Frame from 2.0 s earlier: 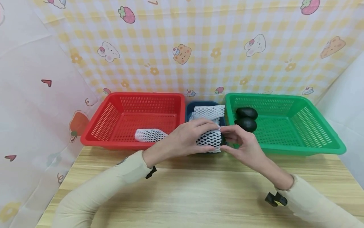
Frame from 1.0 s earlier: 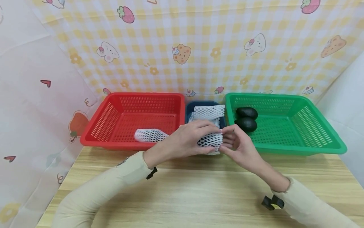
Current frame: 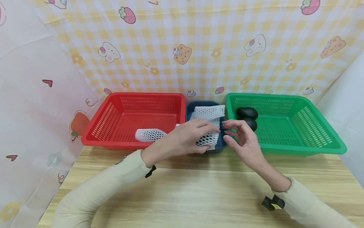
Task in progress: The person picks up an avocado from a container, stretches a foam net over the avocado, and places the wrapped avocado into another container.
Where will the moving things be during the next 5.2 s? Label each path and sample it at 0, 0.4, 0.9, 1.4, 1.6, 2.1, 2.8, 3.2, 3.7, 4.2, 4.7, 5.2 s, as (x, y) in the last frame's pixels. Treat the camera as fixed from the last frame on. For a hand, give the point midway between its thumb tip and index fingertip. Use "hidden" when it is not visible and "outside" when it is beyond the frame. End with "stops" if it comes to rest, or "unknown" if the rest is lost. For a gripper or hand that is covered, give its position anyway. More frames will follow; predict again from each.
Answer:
avocado wrapped in white foam net: (207, 139) (209, 140) (211, 143) (211, 139) (209, 137) (205, 135) (204, 136) (203, 137) (199, 136) (192, 132) (184, 127) (174, 121)
left hand: (214, 142) (215, 146) (218, 150) (219, 144) (214, 141) (203, 136) (202, 138) (201, 138) (195, 137) (188, 133) (181, 129) (170, 122)
right hand: (223, 132) (209, 135) (204, 136) (208, 133) (209, 133) (210, 132) (209, 137) (209, 138) (224, 138) (236, 144) (238, 147) (238, 147)

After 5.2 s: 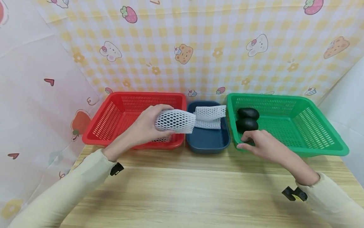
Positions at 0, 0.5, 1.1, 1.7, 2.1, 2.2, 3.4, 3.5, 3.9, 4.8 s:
avocado wrapped in white foam net: (175, 121) (160, 117) (142, 119) (125, 126) (125, 132) (126, 133) (119, 134) stops
left hand: (171, 122) (157, 116) (136, 121) (121, 126) (121, 133) (122, 135) (167, 130) (175, 134) (192, 142) (201, 152)

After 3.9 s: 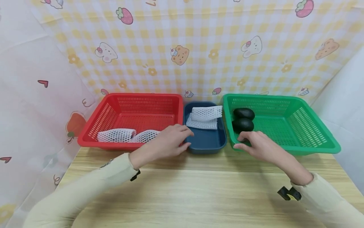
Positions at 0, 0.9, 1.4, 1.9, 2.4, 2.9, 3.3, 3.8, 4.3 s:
left hand: (189, 143) (198, 153) stops
right hand: (235, 147) (234, 147) (235, 147) (239, 141) (247, 129) (250, 121) (248, 119) (242, 120) (240, 124)

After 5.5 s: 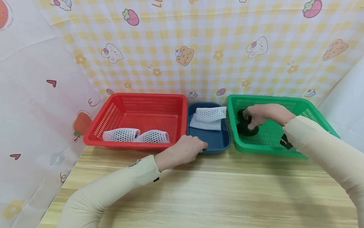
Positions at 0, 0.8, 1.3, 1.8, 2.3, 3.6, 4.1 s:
dark green avocado: (247, 129) (255, 136) (258, 136) (258, 136) (259, 129) (247, 122) (241, 125)
right hand: (245, 124) (249, 131) (252, 131) (255, 133) (254, 126) (245, 123) (238, 126)

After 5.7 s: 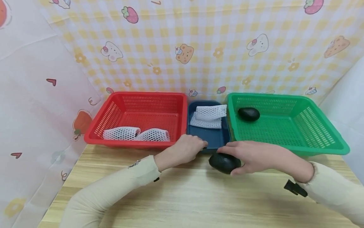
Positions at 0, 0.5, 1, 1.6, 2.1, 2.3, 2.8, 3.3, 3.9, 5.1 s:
dark green avocado: (225, 163) (222, 175) stops
white foam net sleeve: (211, 112) (211, 112) (211, 112) (211, 112) (211, 112) (211, 112) (211, 112) (211, 112) (220, 112) (222, 113)
left hand: (201, 152) (201, 152) (201, 152) (210, 148) (220, 132) (222, 127) (221, 114) (221, 106) (215, 111) (214, 111)
right hand: (223, 165) (221, 177) stops

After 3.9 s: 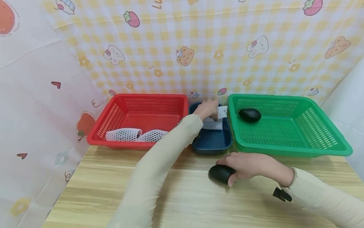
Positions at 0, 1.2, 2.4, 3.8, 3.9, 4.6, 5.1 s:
white foam net sleeve: (218, 113) (219, 114) (214, 119) (193, 128) (194, 128) (193, 130) (199, 128)
left hand: (216, 112) (215, 112) (211, 118) (196, 125) (196, 125) (198, 126) (185, 133)
right hand: (220, 177) (221, 178) (221, 175) (223, 141) (222, 137) (217, 139) (223, 136)

